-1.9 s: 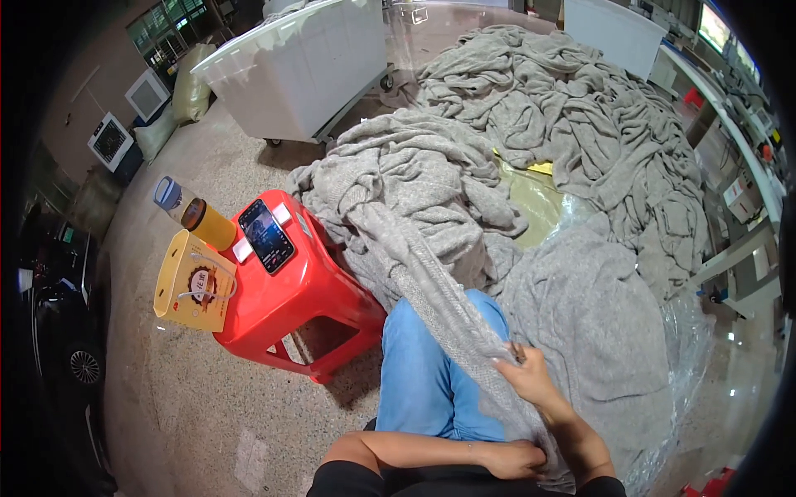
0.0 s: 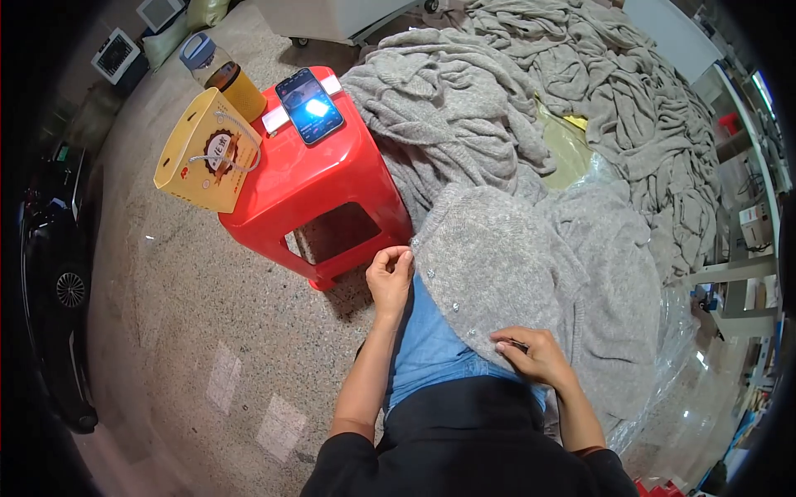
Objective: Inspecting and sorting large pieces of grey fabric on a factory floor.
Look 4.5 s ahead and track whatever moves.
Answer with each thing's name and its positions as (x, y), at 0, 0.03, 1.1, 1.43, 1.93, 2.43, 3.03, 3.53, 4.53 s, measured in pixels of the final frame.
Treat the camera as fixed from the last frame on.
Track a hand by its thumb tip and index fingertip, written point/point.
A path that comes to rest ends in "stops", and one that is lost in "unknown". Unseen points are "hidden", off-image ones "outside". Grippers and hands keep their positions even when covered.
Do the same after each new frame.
small metal thread snips: (517, 344) (517, 344) (514, 338) (510, 338) (456, 309) (445, 303) (457, 296) (498, 307) (459, 323)
left hand: (401, 248)/(404, 247) (401, 246)/(403, 245) (419, 253)/(413, 234) (423, 269)/(425, 263) (424, 293)/(425, 293) (431, 300)/(434, 300) (411, 291)/(408, 288) (448, 311)/(446, 293) (445, 311)/(444, 312)
right hand: (502, 346)/(497, 336) (501, 345)/(497, 336) (500, 339)/(496, 332) (498, 339)/(495, 330) (468, 298)/(450, 324) (454, 300)/(449, 323) (470, 291)/(455, 312) (512, 296)/(486, 312) (470, 321)/(461, 340)

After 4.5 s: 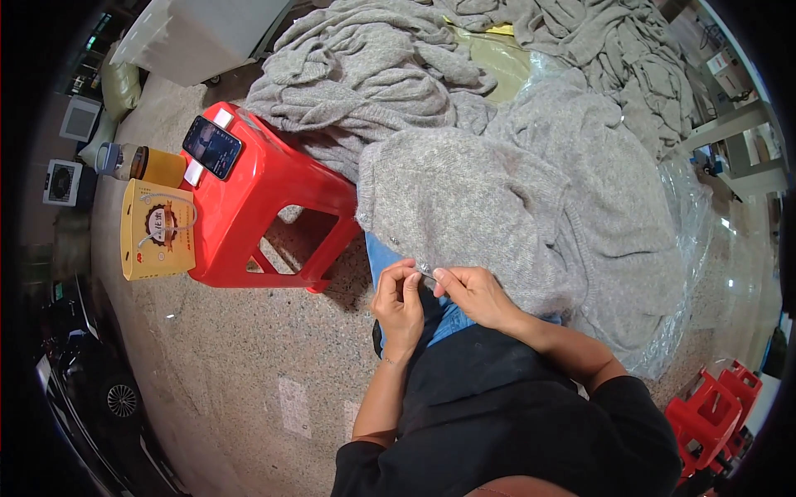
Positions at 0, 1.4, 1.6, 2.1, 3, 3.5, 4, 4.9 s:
small metal thread snips: (433, 278) (469, 252) (480, 251) (490, 255) (481, 254) (482, 253) (453, 286) hidden
left hand: (413, 271)/(412, 273) (348, 271)/(353, 274) (399, 277)/(399, 278) (449, 277)/(449, 268) (451, 278)/(447, 273) (441, 282)/(438, 280) (437, 283)/(438, 281) (349, 259)/(364, 278)
right hand: (440, 273)/(443, 294) (476, 245)/(463, 266) (487, 244)/(472, 264) (499, 245)/(480, 264) (488, 249)/(475, 267) (491, 248)/(476, 268) (466, 283)/(468, 305) (507, 305)/(526, 300)

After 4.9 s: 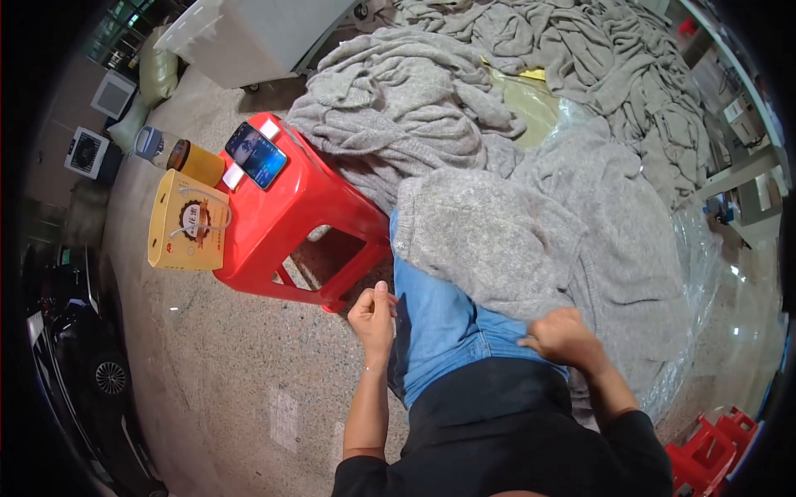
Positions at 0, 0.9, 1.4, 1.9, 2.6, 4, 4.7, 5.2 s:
grey knit buttoned cardigan: (498, 242) (549, 238) (614, 150) (775, 242) (700, 304) (622, 237) stops
grey knit buttoned cardigan: hidden hidden hidden hidden hidden (414, 101) (438, 112) (451, 130)
left hand: (383, 282)/(394, 302) (449, 190)/(433, 157) (469, 66)/(475, 51) unknown
right hand: (528, 341)/(545, 338) (501, 200)/(485, 167) (743, 152)/(741, 129) unknown

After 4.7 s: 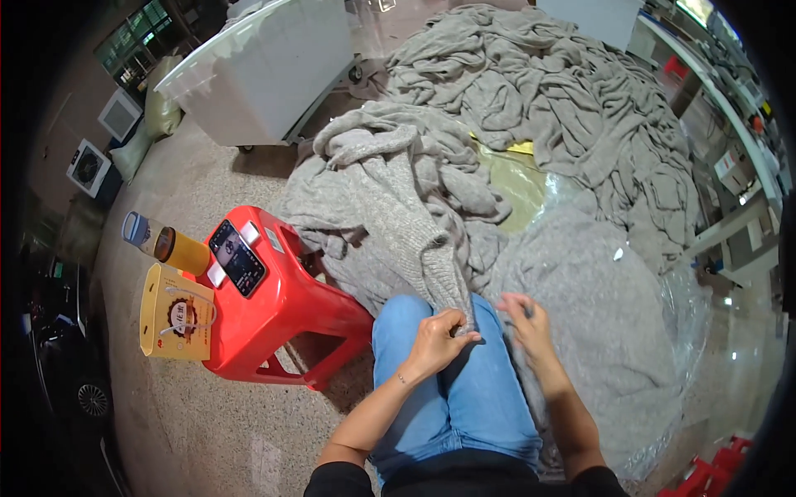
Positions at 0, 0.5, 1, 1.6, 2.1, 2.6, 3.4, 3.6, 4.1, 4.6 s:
grey knit buttoned cardigan: (410, 224) (422, 250) (405, 261) (435, 280) (445, 344) (455, 346) (433, 372) (459, 377) (453, 354) (472, 360)
small metal thread snips: (526, 311) hidden hidden (573, 351) (436, 249) (559, 404) (444, 266) (468, 292) (534, 336) (622, 394)
left hand: (482, 338)/(460, 331) (399, 301)/(396, 294) (358, 199)/(345, 222) (489, 365)/(490, 363) outside (280, 438)/(283, 441) (364, 323)/(367, 321) (404, 316)/(406, 314) (389, 293)/(389, 290) (429, 443)/(436, 441)
right hand: (506, 305)/(505, 297) (478, 378)/(469, 357) (447, 466)/(432, 456) (551, 339)/(548, 332) (429, 266)/(445, 237) (543, 401)/(540, 398) (443, 269)/(443, 260) (464, 300)/(464, 287) (523, 248)/(517, 231) (607, 397)/(606, 387)

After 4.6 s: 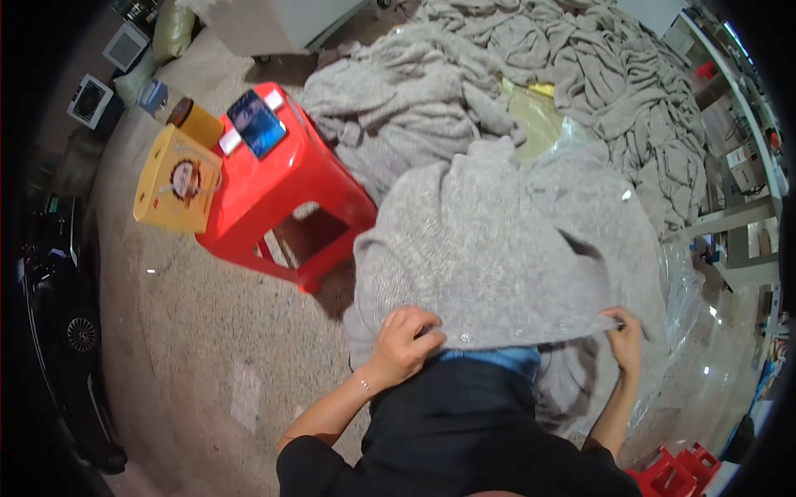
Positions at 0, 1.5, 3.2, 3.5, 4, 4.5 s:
small metal thread snips: (618, 326) (523, 347) (514, 345) (510, 345) (459, 336) (455, 339)
left hand: (429, 339)/(438, 335) (441, 328)/(438, 326) (451, 333)/(450, 329) (460, 329)/(466, 325) (452, 332)/(449, 331) (451, 332)/(446, 334)
right hand: (604, 326)/(603, 316) (506, 339)/(503, 333) (502, 339)/(501, 335) (502, 341)/(502, 330) (467, 337)/(457, 358) (463, 334)/(460, 344)

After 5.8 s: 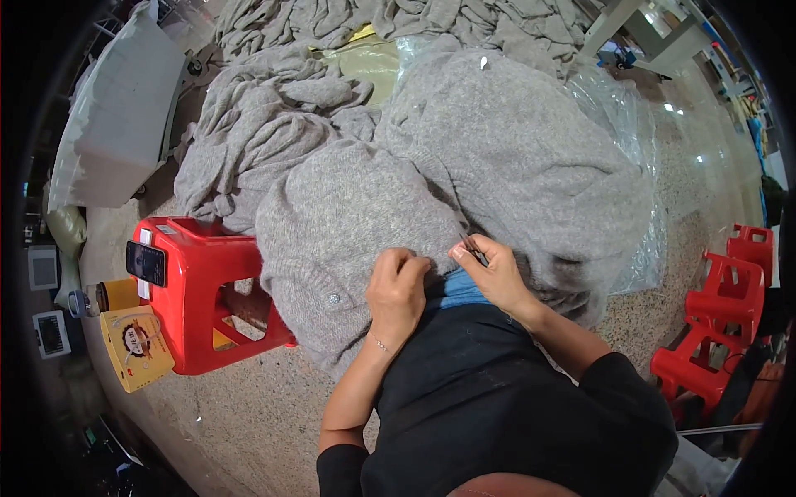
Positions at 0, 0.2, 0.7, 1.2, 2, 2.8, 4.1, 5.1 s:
grey knit buttoned cardigan: (354, 230) (355, 226) (358, 227) (356, 227) (365, 229) (365, 226) (341, 241) (413, 172)
small metal thread snips: (474, 251) (461, 268) (417, 281) (417, 280) (502, 241) (453, 267) (453, 242) hidden
left hand: (420, 267)/(423, 259) (406, 273)/(408, 271) (404, 282)/(405, 282) (404, 283)/(404, 282) (444, 271)/(452, 263) (443, 261)/(440, 262) (428, 330)/(412, 338) (348, 307)/(337, 276)
right hand: (458, 248)/(455, 256) (463, 245)/(445, 279) (428, 273)/(431, 306) (425, 274)/(430, 303) (509, 218)/(488, 245) (459, 264)/(457, 291) (425, 242)/(427, 251) unknown

